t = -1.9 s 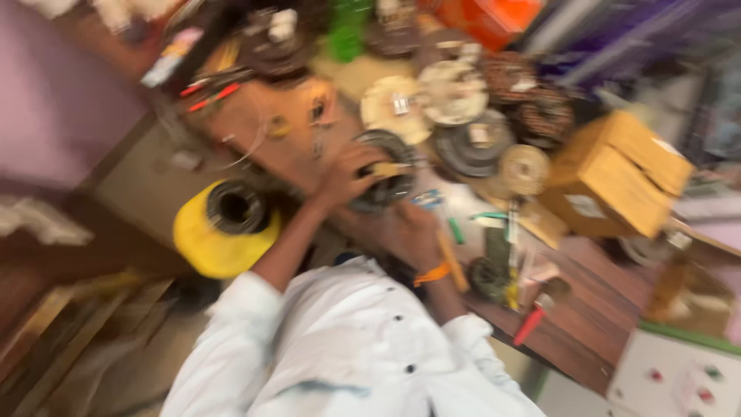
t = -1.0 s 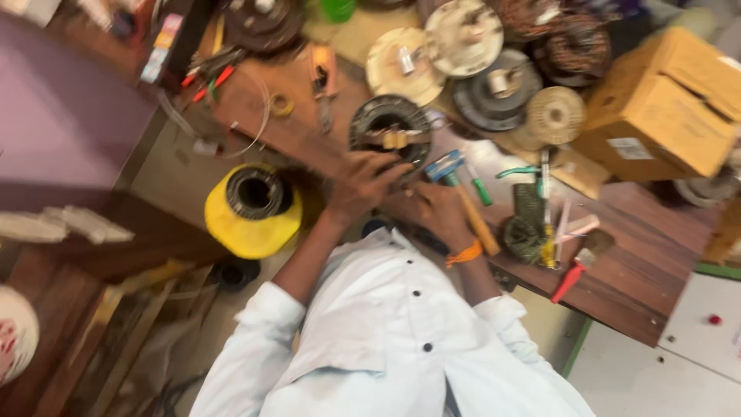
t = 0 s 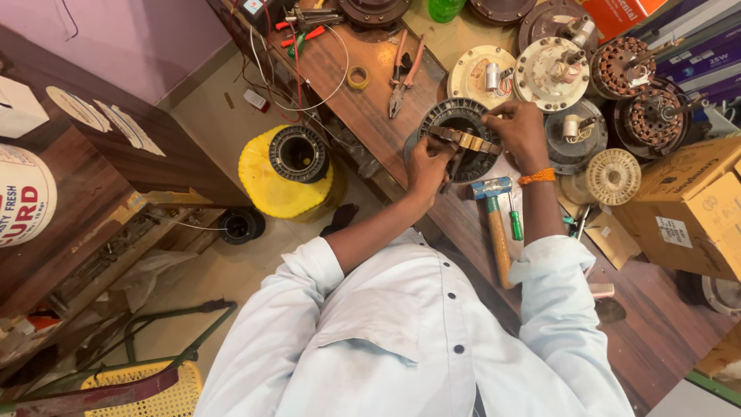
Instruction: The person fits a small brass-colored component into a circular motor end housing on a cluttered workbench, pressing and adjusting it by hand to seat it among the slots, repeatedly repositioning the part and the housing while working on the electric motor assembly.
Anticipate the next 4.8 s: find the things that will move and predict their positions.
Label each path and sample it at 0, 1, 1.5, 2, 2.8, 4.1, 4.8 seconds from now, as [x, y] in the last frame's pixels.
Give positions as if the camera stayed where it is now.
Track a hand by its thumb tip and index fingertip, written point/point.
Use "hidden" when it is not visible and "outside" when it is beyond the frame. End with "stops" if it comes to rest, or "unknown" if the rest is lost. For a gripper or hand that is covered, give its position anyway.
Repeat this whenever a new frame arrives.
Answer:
left hand: [456, 146]/[449, 150] [442, 158]/[457, 128] [455, 165]/[450, 160] [453, 145]/[445, 136] [448, 151]/[465, 128] [459, 156]/[467, 112] [452, 182]/[467, 170]
right hand: [483, 119]/[488, 114] [451, 190]/[451, 186] [479, 143]/[477, 140] [484, 122]/[485, 119] [466, 172]/[463, 169] [504, 127]/[503, 130] [468, 183]/[468, 180]

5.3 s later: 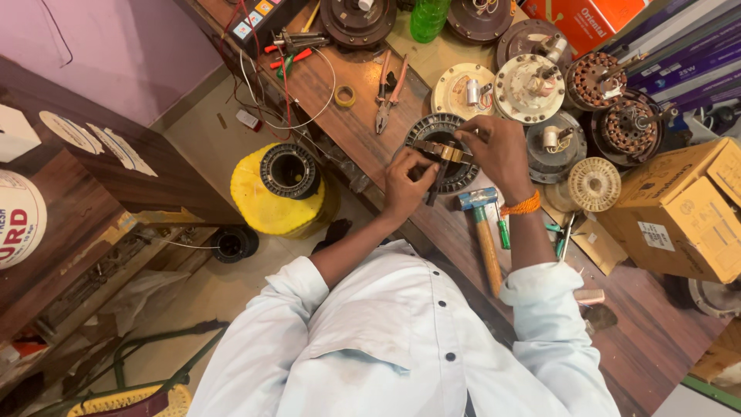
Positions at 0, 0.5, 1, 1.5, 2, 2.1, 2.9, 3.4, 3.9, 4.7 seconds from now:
left hand: [436, 167]/[431, 167] [443, 169]/[443, 140] [436, 165]/[452, 132] [446, 181]/[444, 175] [445, 160]/[438, 159] [446, 163]/[436, 150] [441, 168]/[450, 139] [443, 176]/[442, 171] [449, 160]/[438, 163] [438, 164]/[459, 131]
right hand: [459, 135]/[462, 128] [473, 140]/[477, 138] [455, 185]/[459, 180] [463, 180]/[465, 178] [465, 134]/[468, 130] [469, 134]/[475, 128] [452, 188]/[451, 185] [460, 165]/[464, 163] [468, 136]/[471, 132] [456, 183]/[460, 181]

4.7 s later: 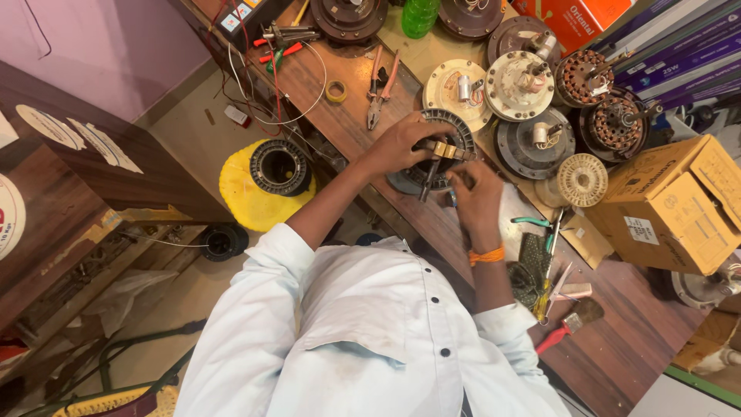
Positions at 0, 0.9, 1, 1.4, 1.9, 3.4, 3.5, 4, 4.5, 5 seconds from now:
left hand: [432, 157]/[453, 124] [437, 159]/[440, 138] [436, 162]/[438, 134] [435, 187]/[431, 177] [430, 165]/[421, 165] [430, 160]/[439, 125] [431, 160]/[439, 127] [432, 159]/[440, 118] stops
right hand: [450, 176]/[454, 174] [437, 194]/[435, 190] [434, 195]/[433, 190] [446, 198]/[445, 194] [441, 120]/[447, 120] [446, 185]/[446, 177] [449, 188]/[450, 179] [489, 145]/[484, 153] [495, 194]/[492, 188] [442, 213]/[435, 207]

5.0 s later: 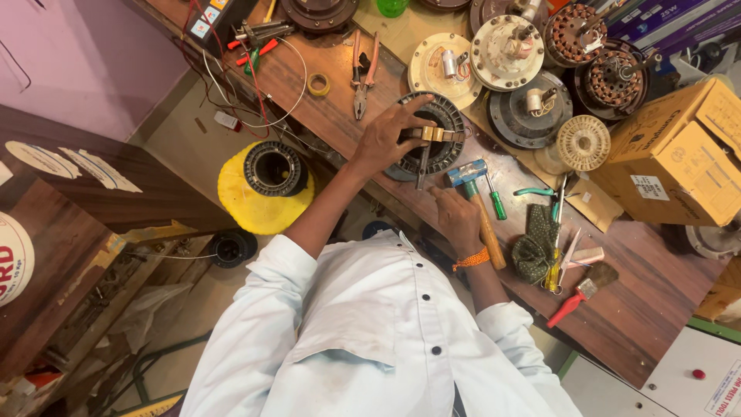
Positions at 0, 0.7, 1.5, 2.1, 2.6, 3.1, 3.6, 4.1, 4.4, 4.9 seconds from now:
brass-colored stator with shaft: [432, 134] [431, 126] [441, 124] [432, 132] [432, 130] [433, 126] [447, 114] [430, 131] stops
left hand: [424, 142]/[426, 96] [428, 158]/[422, 155] [431, 139]/[408, 136] [419, 142]/[424, 93] [419, 168]/[429, 158] [426, 145]/[422, 147] [434, 129]/[422, 112] [420, 142]/[432, 106] [417, 142]/[422, 109] [423, 139]/[426, 105]
right hand: [438, 194]/[431, 189] [443, 127]/[446, 127] [466, 99]/[469, 94] [457, 167]/[456, 163] [432, 189]/[432, 186] [437, 102]/[440, 98] [467, 98]/[474, 95] [480, 133]/[480, 128] [443, 160]/[443, 159] [447, 153]/[445, 153]

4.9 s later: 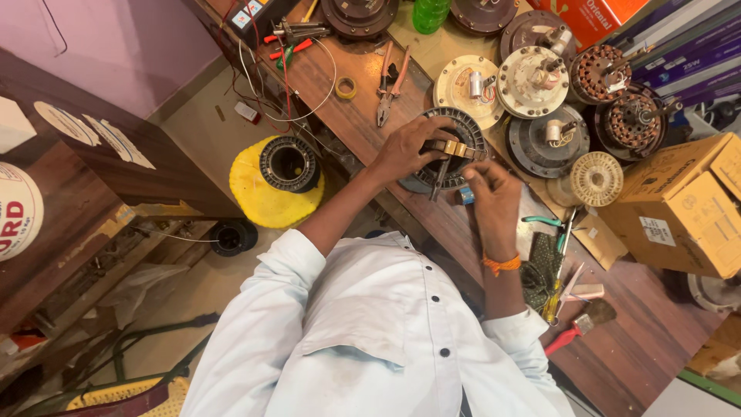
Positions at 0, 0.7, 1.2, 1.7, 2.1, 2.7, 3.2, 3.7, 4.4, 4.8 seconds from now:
left hand: [442, 157]/[450, 124] [443, 175]/[438, 172] [451, 155]/[443, 158] [444, 158]/[453, 125] [441, 155]/[461, 107] [443, 152]/[462, 106] [446, 166]/[459, 152] [452, 159]/[446, 160] [448, 156]/[444, 127] [449, 158]/[459, 106]
right hand: [464, 172]/[462, 173] [460, 174]/[464, 175] [470, 120]/[475, 117] [509, 135]/[512, 135] [466, 175]/[469, 179] [459, 178]/[458, 179] [455, 198]/[453, 196] [468, 128]/[478, 126] [489, 111]/[497, 111] [478, 161]/[481, 160]

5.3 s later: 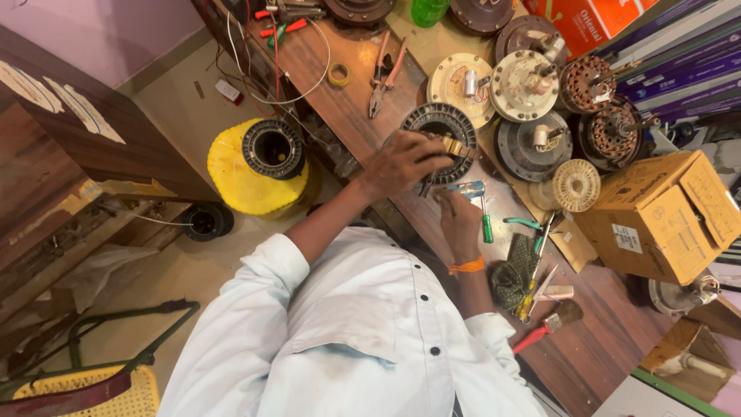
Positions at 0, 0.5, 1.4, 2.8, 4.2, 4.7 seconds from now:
left hand: [434, 168]/[448, 161] [439, 158]/[436, 158] [436, 158]/[449, 105] [439, 146]/[429, 148] [449, 155]/[461, 115] [438, 191]/[438, 178]
right hand: [439, 197]/[437, 191] [458, 124]/[464, 123] [480, 150]/[482, 149] [469, 117]/[475, 116] [441, 190]/[441, 187] [446, 191]/[447, 188]

